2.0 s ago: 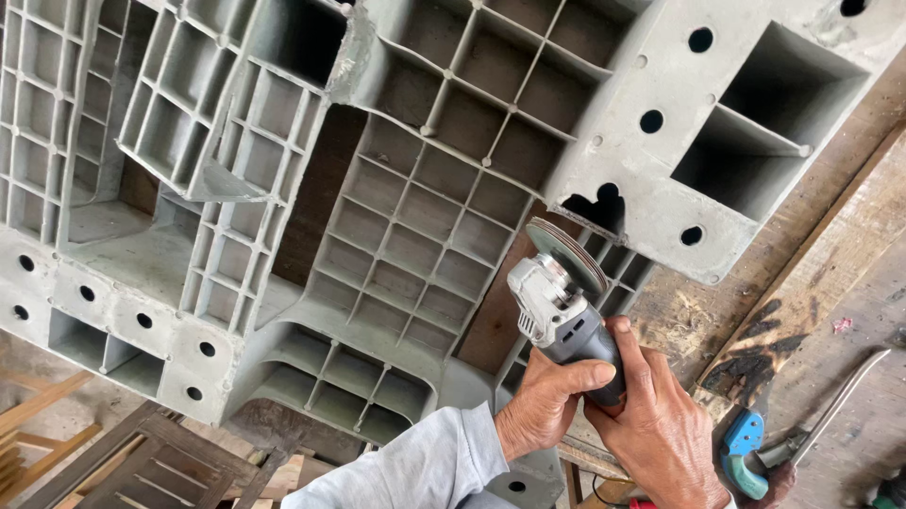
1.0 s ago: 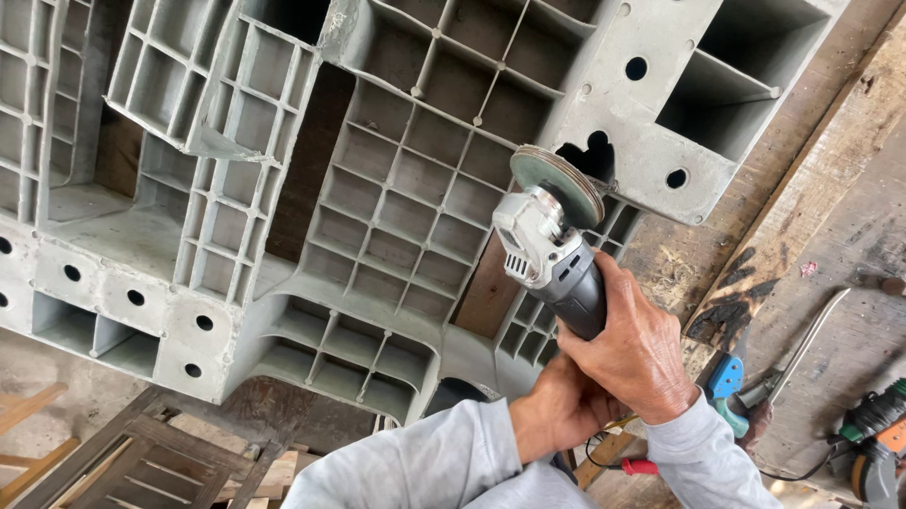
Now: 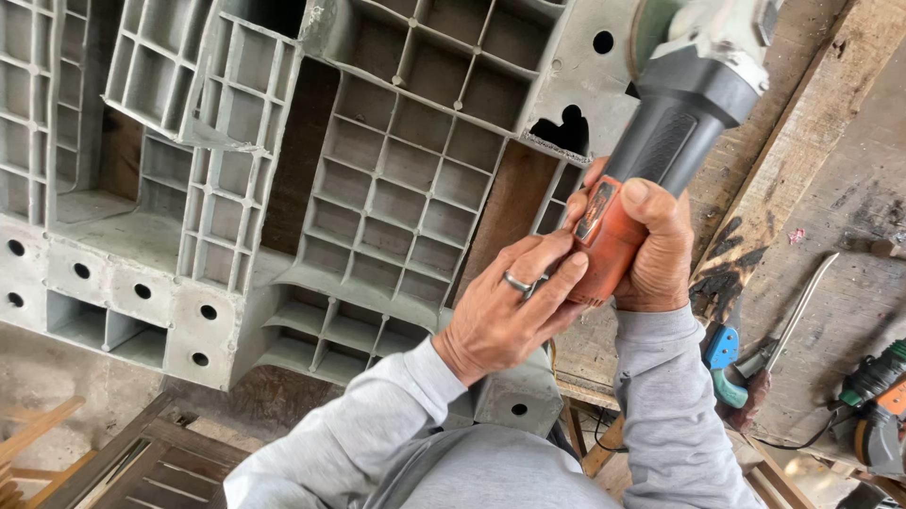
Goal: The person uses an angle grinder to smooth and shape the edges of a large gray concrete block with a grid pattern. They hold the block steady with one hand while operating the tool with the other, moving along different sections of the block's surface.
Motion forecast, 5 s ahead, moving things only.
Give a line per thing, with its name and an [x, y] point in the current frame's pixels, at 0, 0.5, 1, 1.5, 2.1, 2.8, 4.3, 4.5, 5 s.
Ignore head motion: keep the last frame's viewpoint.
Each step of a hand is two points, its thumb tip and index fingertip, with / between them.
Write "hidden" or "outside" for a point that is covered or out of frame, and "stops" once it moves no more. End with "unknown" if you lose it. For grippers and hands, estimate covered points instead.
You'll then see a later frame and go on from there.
black and orange angle grinder: [674, 130] [711, 149] [584, 210] [539, 255] [555, 237] [571, 240] [630, 262] [613, 247] [622, 251]
left hand: [585, 308]/[586, 252] [601, 308]/[613, 270] [547, 354]/[536, 335] [584, 297]/[574, 268] [589, 257]/[590, 246] [611, 263]/[608, 238] [676, 279]/[678, 260] [651, 269]/[654, 247] [663, 270]/[660, 246]
right hand: [635, 187]/[593, 174] [667, 206]/[646, 187] [531, 273]/[559, 223] [539, 322]/[576, 244] [569, 306]/[592, 218] [591, 312]/[613, 221] [654, 333]/[672, 239] [642, 315]/[651, 226] [649, 321]/[662, 229]

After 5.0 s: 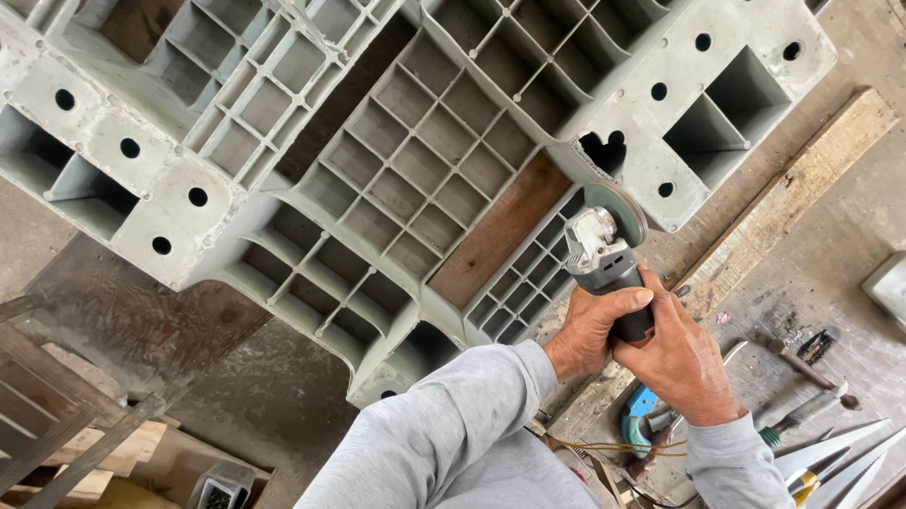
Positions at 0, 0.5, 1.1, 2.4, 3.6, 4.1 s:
black and orange angle grinder: [612, 273] [613, 272] [594, 246] [584, 246] [574, 241] [581, 242]
left hand: [644, 295]/[642, 278] [644, 295]/[642, 278] [626, 268]/[623, 251] [616, 269]/[614, 259] [606, 266]/[604, 251] [613, 268]/[611, 258]
right hand: [616, 339]/[649, 263] [617, 339]/[649, 264] [599, 312]/[630, 232] [588, 310]/[623, 240] [576, 309]/[609, 235] [587, 308]/[618, 235]

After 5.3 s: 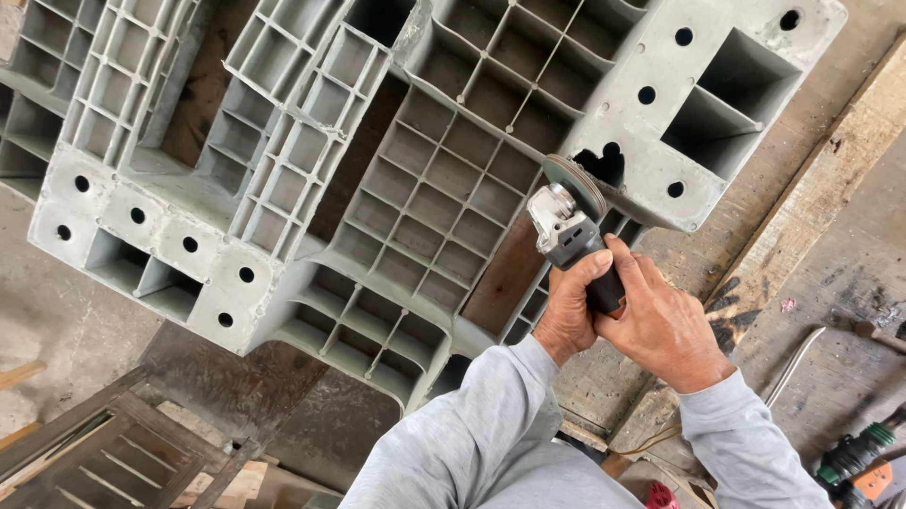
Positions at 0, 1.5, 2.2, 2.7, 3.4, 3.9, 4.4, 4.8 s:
black and orange angle grinder: [576, 242] [633, 292] [582, 251] [602, 262] [614, 273] [627, 282] [640, 292] [598, 266]
left hand: [602, 255]/[610, 250] [663, 311]/[666, 302] [610, 267]/[616, 258] [631, 284]/[636, 274] [643, 295]/[648, 285] [655, 305]/[662, 293] [669, 318]/[674, 304] [630, 286]/[628, 273]
right hand: [597, 311]/[615, 236] [646, 366]/[672, 289] [601, 322]/[620, 242] [624, 341]/[642, 260] [635, 350]/[655, 269] [644, 357]/[668, 277] [653, 369]/[681, 291] [616, 337]/[638, 261]

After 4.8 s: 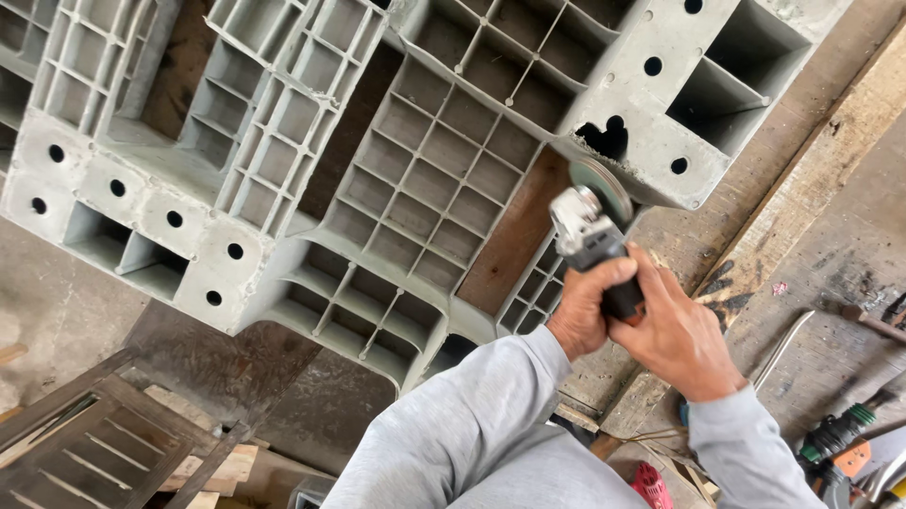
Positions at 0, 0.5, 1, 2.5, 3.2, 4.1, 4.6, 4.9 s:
black and orange angle grinder: [597, 246] [581, 230] [601, 246] [584, 238] [633, 277] [584, 231] [602, 246] [624, 261]
left hand: [629, 266]/[626, 253] [607, 244]/[618, 241] [628, 263]/[636, 260] [607, 256]/[617, 252] [661, 302]/[663, 293] [603, 243]/[627, 247] [621, 261]/[644, 262] [643, 280]/[661, 278]
right hand: [613, 317]/[637, 240] [604, 302]/[622, 225] [618, 319]/[642, 245] [595, 314]/[623, 238] [629, 351]/[675, 283] [599, 307]/[624, 229] [614, 323]/[644, 249] [632, 340]/[666, 271]

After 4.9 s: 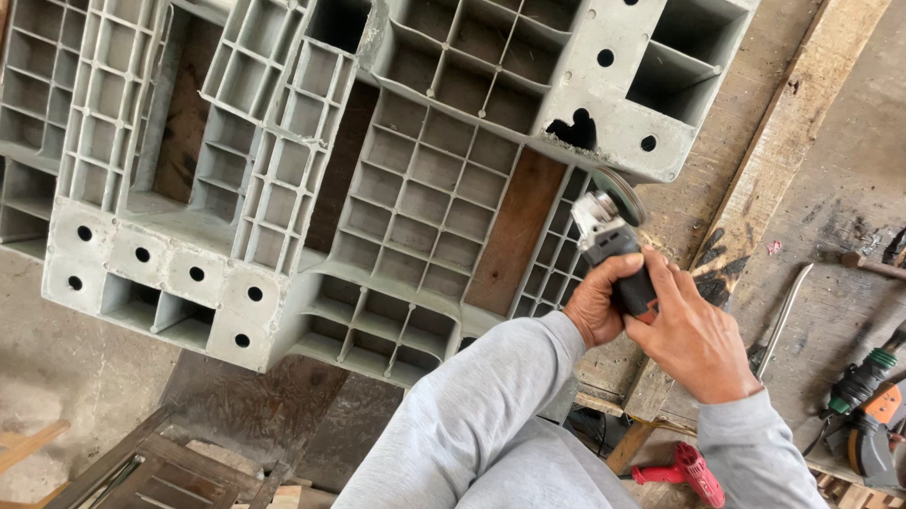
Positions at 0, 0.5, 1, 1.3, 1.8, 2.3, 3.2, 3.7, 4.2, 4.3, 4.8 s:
black and orange angle grinder: [614, 246] [545, 220] [567, 221] [588, 231] [641, 251] [563, 228] [615, 234] [653, 269] [550, 207] [558, 205] [589, 225]
left hand: [635, 260]/[654, 256] [567, 236]/[582, 228] [590, 232]/[606, 226] [613, 242]/[627, 234] [670, 267]/[675, 258] [593, 243]/[595, 229] [649, 248]/[649, 239] [691, 288]/[687, 273] [579, 217]/[586, 208] [584, 216]/[590, 209] [617, 237]/[625, 229]
right hand: [634, 319]/[655, 248] [570, 294]/[581, 215] [593, 293]/[603, 214] [619, 299]/[626, 224] [674, 325]/[682, 249] [594, 299]/[602, 220] [648, 309]/[654, 226] [674, 345]/[694, 260] [584, 279]/[589, 196] [590, 278]/[595, 195] [624, 295]/[627, 214]

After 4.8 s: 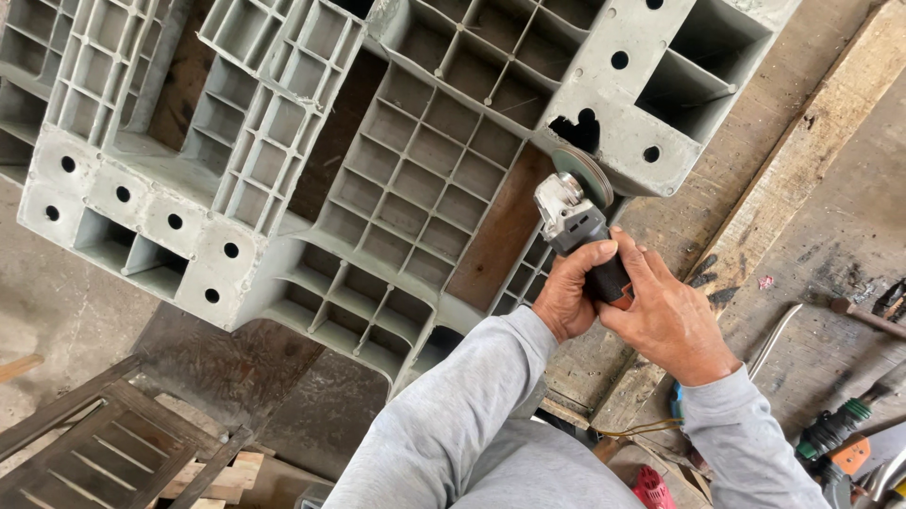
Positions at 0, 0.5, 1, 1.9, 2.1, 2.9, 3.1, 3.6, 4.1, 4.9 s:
black and orange angle grinder: [580, 230] [627, 268] [540, 205] [585, 234] [607, 251] [530, 210] [544, 216] [580, 243] [587, 264] [565, 221]
left hand: [607, 247]/[617, 239] [660, 289]/[663, 279] [564, 217]/[584, 217] [608, 243]/[625, 242] [631, 264]/[648, 264] [552, 228]/[566, 226] [567, 234]/[581, 232] [604, 259]/[617, 257] [614, 283]/[626, 280] [585, 233]/[604, 231]
right hand: [605, 306]/[619, 223] [640, 348]/[666, 268] [565, 281]/[578, 201] [605, 306]/[623, 234] [620, 326]/[647, 256] [539, 290]/[566, 214] [557, 299]/[580, 219] [592, 322]/[619, 245] [596, 341]/[623, 268] [589, 296]/[600, 219]

